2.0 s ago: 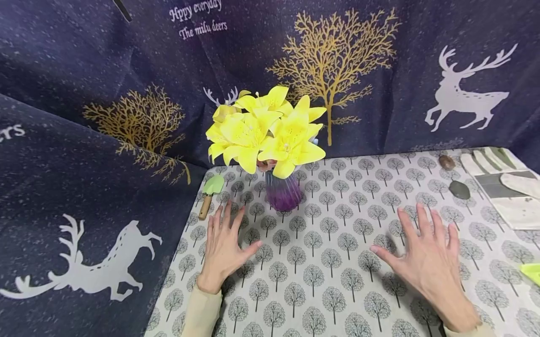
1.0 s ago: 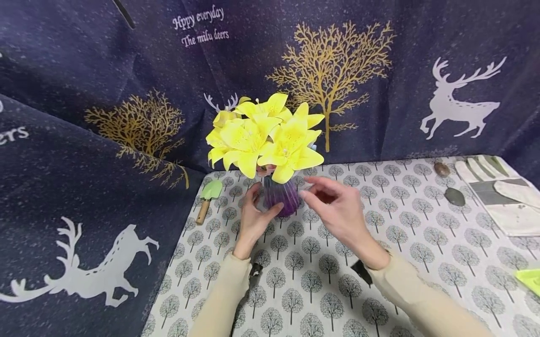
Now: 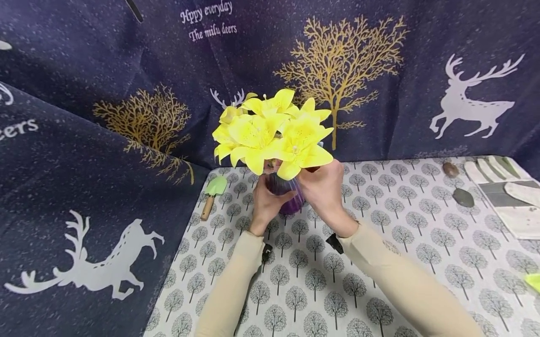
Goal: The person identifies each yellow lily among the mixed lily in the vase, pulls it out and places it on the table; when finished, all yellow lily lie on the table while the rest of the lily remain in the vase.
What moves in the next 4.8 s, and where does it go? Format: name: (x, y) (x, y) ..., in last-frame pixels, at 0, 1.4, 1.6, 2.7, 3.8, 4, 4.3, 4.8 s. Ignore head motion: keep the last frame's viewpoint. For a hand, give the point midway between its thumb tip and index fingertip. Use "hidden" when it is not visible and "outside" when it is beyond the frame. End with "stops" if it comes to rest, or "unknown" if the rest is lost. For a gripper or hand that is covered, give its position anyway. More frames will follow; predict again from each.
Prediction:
yellow lily: (300, 145) (307, 142) (309, 140) (392, 95) (539, 56) (485, 91) (452, 125) (430, 152)
right hand: (296, 157) (298, 160) (296, 160) (331, 125) (476, 119) (459, 142) (444, 164) (434, 182)

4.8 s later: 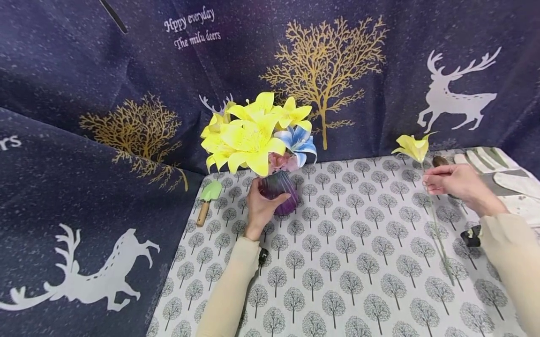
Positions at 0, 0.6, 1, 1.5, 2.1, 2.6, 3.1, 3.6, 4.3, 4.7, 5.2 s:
yellow lily: (415, 149) (409, 157) (407, 158) stops
yellow lily: (256, 140) (256, 140) (256, 140) (256, 140) (256, 140) (256, 140) (256, 140) (259, 141) (259, 137) (261, 131) (262, 122)
right hand: (424, 177) (421, 184) (419, 186) (420, 179) (360, 182) (285, 191) (261, 164) (271, 170) (266, 168) (265, 160) (259, 150)

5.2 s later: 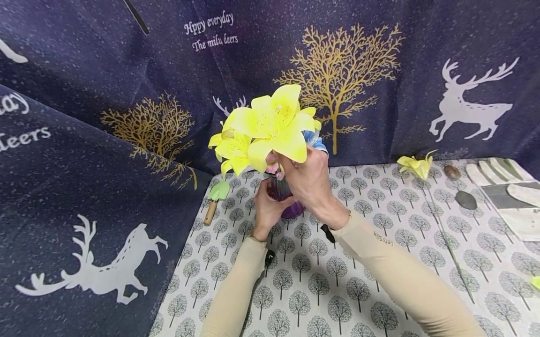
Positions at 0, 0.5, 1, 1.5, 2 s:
yellow lily: (275, 124) (275, 120) (273, 106) (282, 100) (333, 51)
right hand: (273, 150) (276, 146) (278, 135) (280, 127) (304, 109)

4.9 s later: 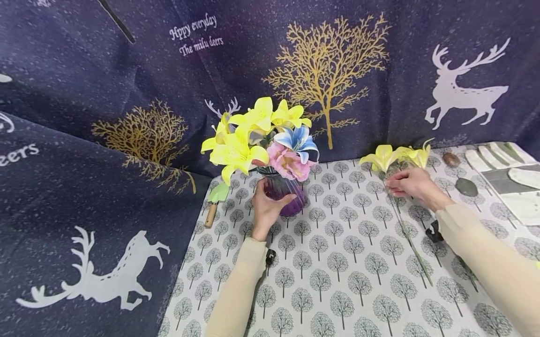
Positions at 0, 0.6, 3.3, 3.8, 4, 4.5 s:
yellow lily: (238, 154) (238, 154) (239, 152) (237, 149) (236, 149) (242, 117)
left hand: (282, 187) (281, 187) (276, 177) unknown
right hand: (388, 181) (389, 172) (252, 164) (248, 160) (246, 159) (252, 146)

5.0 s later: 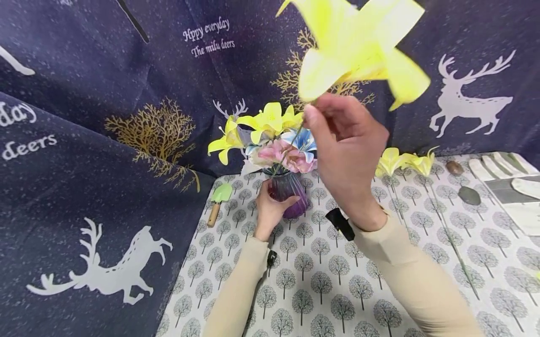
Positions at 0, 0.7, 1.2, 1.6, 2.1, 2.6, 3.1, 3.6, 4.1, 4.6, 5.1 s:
yellow lily: (359, 47) (404, 74) (376, 122) (360, 147) (354, 158) (352, 162) (351, 165) (327, 171) (327, 170) (351, 160) (351, 160)
right hand: (308, 108) (367, 129) (369, 158) (361, 176) (359, 184) (357, 187) (354, 190) (347, 196) (339, 198) (357, 189) (359, 188)

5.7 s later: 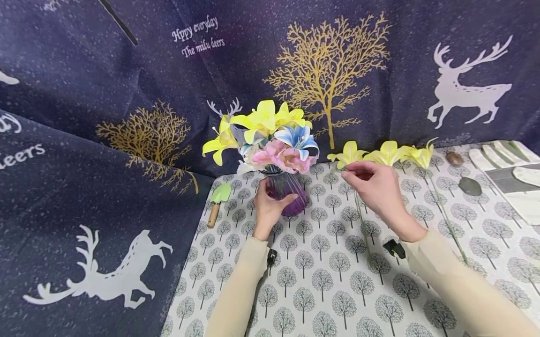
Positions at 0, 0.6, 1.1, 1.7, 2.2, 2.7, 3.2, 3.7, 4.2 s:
yellow lily: (222, 140) (222, 140) (222, 138) (231, 122) (225, 135) (218, 136) (221, 136) (217, 133) (216, 151)
right hand: (343, 170) (265, 159) (238, 155) (241, 142) (240, 145) (237, 146) (243, 150) (241, 147) (239, 156)

